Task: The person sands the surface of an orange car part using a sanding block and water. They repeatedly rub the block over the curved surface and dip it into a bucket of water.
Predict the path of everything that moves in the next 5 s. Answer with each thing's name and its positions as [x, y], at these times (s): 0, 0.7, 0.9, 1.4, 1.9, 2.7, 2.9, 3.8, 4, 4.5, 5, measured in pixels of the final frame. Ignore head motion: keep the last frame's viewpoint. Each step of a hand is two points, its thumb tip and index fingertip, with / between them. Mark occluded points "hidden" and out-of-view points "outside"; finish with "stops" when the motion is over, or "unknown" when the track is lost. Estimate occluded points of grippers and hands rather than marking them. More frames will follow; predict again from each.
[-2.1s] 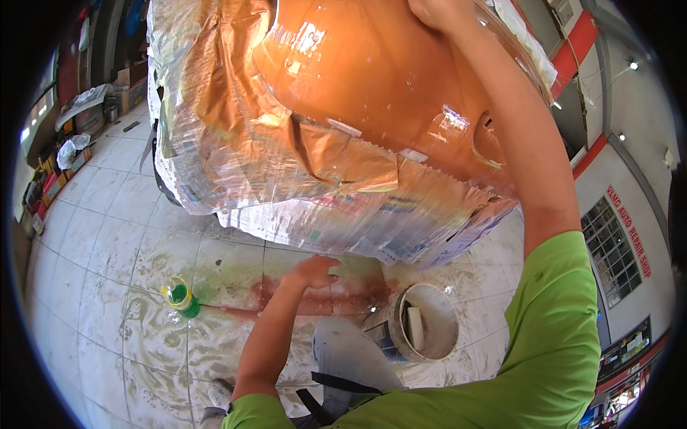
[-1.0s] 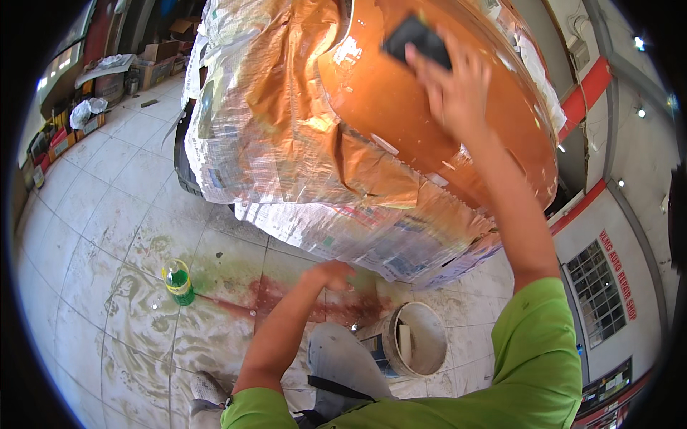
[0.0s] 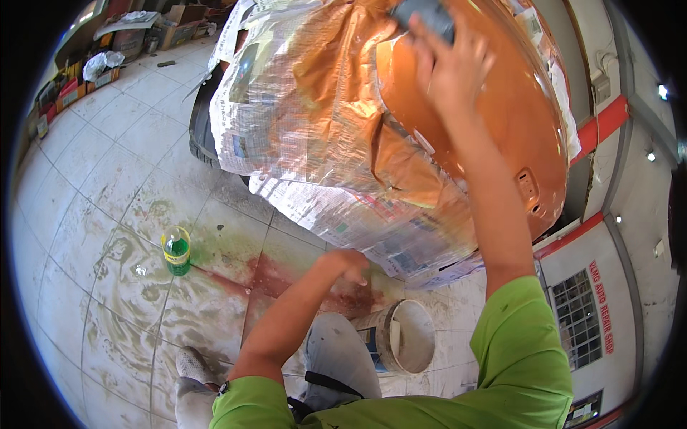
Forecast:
black sanding block: [423, 18] [412, 36] [409, 41] [401, 54] [420, 101] hidden hidden hidden [439, 147] [431, 131] [444, 157]
black sandpaper sheet: [424, 19] [440, 8] [444, 16] [402, 57] [421, 104] [379, 81] [376, 81] [365, 82] [439, 149] [431, 133] [444, 159]
left hand: [362, 286]/[363, 268] [370, 295]/[374, 276] [372, 297]/[376, 279] [368, 291]/[370, 275] [361, 291]/[363, 276] [382, 292]/[388, 273] [381, 287]/[390, 267] [388, 309]/[389, 290] [374, 300]/[380, 282] [378, 297]/[383, 284] [396, 309]/[395, 296]
right hand: [426, 43]/[410, 18] [435, 37]/[423, 16] [432, 20]/outside [411, 85]/[392, 68] [426, 131]/[412, 114] [416, 104]/[397, 80] [399, 91]/[381, 68] [394, 113]/[380, 91] [443, 162]/[430, 146] [440, 153]/[426, 135] [453, 172]/[438, 158]

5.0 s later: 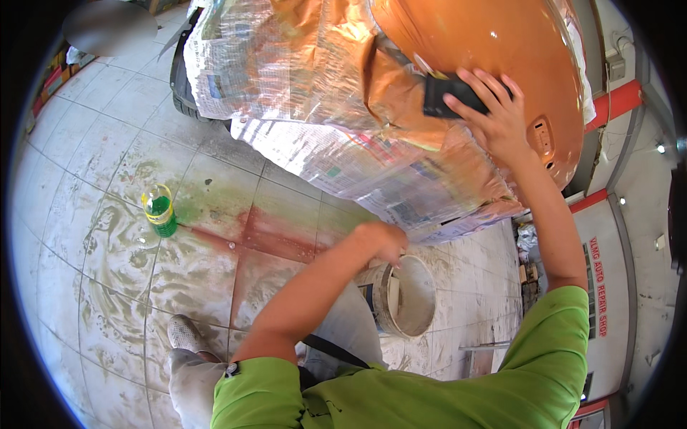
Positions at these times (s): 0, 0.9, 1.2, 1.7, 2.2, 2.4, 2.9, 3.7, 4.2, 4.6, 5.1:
black sanding block: [453, 94] [482, 93] [491, 93] [499, 85] [514, 96] [521, 101] [508, 122] [407, 146] [321, 173] [341, 208] [573, 158]
black sandpaper sheet: [453, 97] [482, 95] [490, 94] [498, 86] [514, 97] [520, 101] [507, 124] [397, 146] [310, 171] [312, 216] [258, 213]
left hand: [395, 267]/[395, 252] [372, 274]/[386, 257] [331, 252]/[338, 226] [280, 282]/[282, 257] [278, 283]/[277, 259] [260, 286]/[261, 262] [256, 284]/[258, 262] [270, 278]/[271, 259] [304, 190]/[295, 177] [296, 208]/[296, 205] [246, 209]/[245, 204]
right hand: [464, 112]/[446, 94] [474, 30]/[473, 2] [488, 111]/[491, 89] [493, 113]/[503, 86] [530, 86]/[537, 69] [511, 116]/[518, 102] [503, 129]/[508, 114] [520, 10]/outside [307, 203]/[331, 163] [335, 219]/[337, 193] [565, 156]/[576, 159]

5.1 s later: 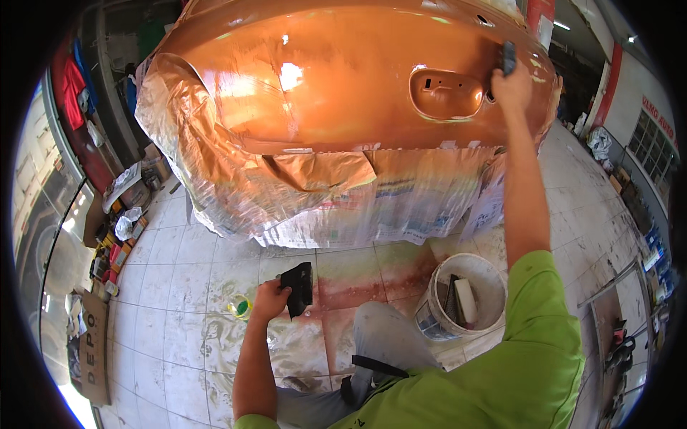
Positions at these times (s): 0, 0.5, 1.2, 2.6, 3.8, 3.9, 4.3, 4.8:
black sanding block: [508, 59] [221, 105] [445, 61] [243, 148] [238, 171] [276, 220] [487, 291] [487, 305]
black sandpaper sheet: [297, 289] [316, 295] [300, 311] [297, 313] [306, 323] [303, 325] [303, 297] [481, 298]
left hand: [286, 290]/[286, 287] [306, 296]/[305, 292] [291, 308]/[291, 306] [289, 310]/[284, 309] [298, 318]/[299, 315] [295, 322]/[295, 318] [296, 302]/[291, 301] [476, 303]/[478, 295]
right hand: [498, 66]/[513, 56] [217, 117]/[215, 93] [438, 74]/[454, 49] [258, 160]/[248, 139] [245, 185]/[239, 157] [286, 228]/[270, 210] [477, 298]/[496, 280] [480, 315]/[496, 301]

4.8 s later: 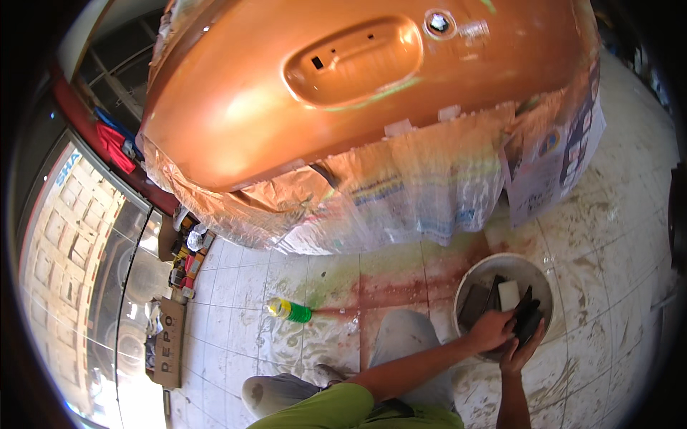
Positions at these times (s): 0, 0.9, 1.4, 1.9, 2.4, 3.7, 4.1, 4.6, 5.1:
right hand: [516, 339]/[542, 321] [511, 327]/[535, 310] [511, 326]/[537, 310] [513, 324]/[537, 307] [513, 323]/[538, 305] [513, 321]/[536, 303] [513, 321]/[536, 306] [514, 320]/[534, 307] [521, 320]/[534, 307]

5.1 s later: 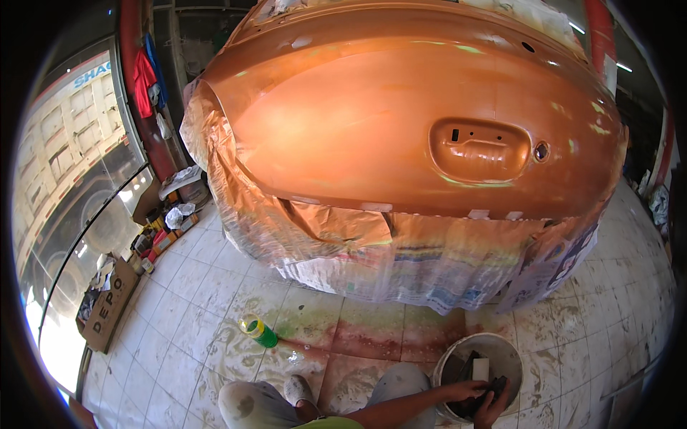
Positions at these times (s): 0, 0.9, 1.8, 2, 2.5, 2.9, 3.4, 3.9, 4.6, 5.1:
black sanding block: [496, 388] [490, 390] [497, 388] [497, 387] [488, 386] [498, 357] [510, 303] [516, 216] [514, 345] [527, 182]
black sandpaper sheet: [485, 393] [486, 391] [497, 388] [497, 387] [488, 386] [457, 384] [483, 333] [516, 216] [514, 345] [527, 183]
left hand: [484, 394]/[493, 387] [486, 401]/[492, 384] [507, 383]/[499, 377] [503, 378]/[500, 376] [487, 381]/[487, 364] [454, 399]/[464, 377] [448, 393]/[457, 378] [465, 261]/[483, 229] [498, 261]/[517, 228] [441, 400]/[455, 390]
right hand: [490, 390]/[502, 381] [490, 392]/[498, 383] [510, 381]/[498, 379] [500, 382]/[499, 376] [475, 395]/[496, 376] [448, 400]/[455, 379] [433, 394]/[429, 376] [527, 256]/[512, 234] [523, 330]/[527, 322] [509, 188]/[531, 164]

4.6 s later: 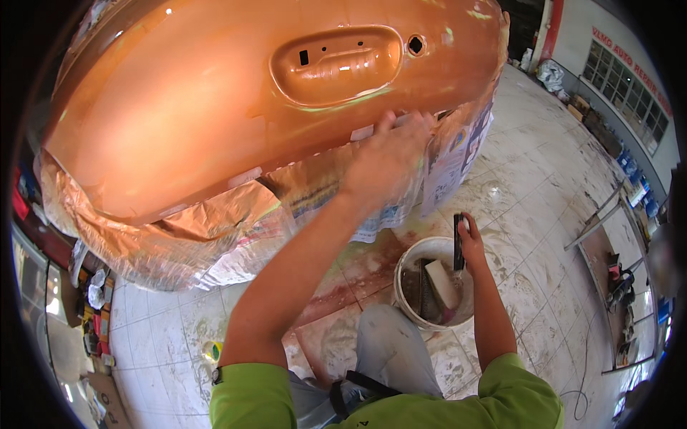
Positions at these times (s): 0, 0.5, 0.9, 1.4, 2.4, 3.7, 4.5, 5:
black sanding block: [459, 241] [417, 83] [416, 87] [414, 80] [397, 100] [414, 80] [397, 94] [403, 94]
black sandpaper sheet: [459, 241] [418, 84] [416, 87] [414, 80] [397, 100] [414, 80] [397, 94] [403, 94]
left hand: [409, 172]/[417, 133] [420, 319]/[427, 304] [413, 326]/[419, 308] [410, 325]/[415, 311] [408, 327]/[421, 317] stops
right hand: [462, 225]/[462, 215] [396, 95]/[416, 63] [396, 96]/[414, 65] [379, 104]/[394, 73] [382, 108]/[397, 73] [398, 93]/[410, 63] [383, 109]/[388, 78] [386, 111]/[392, 76]

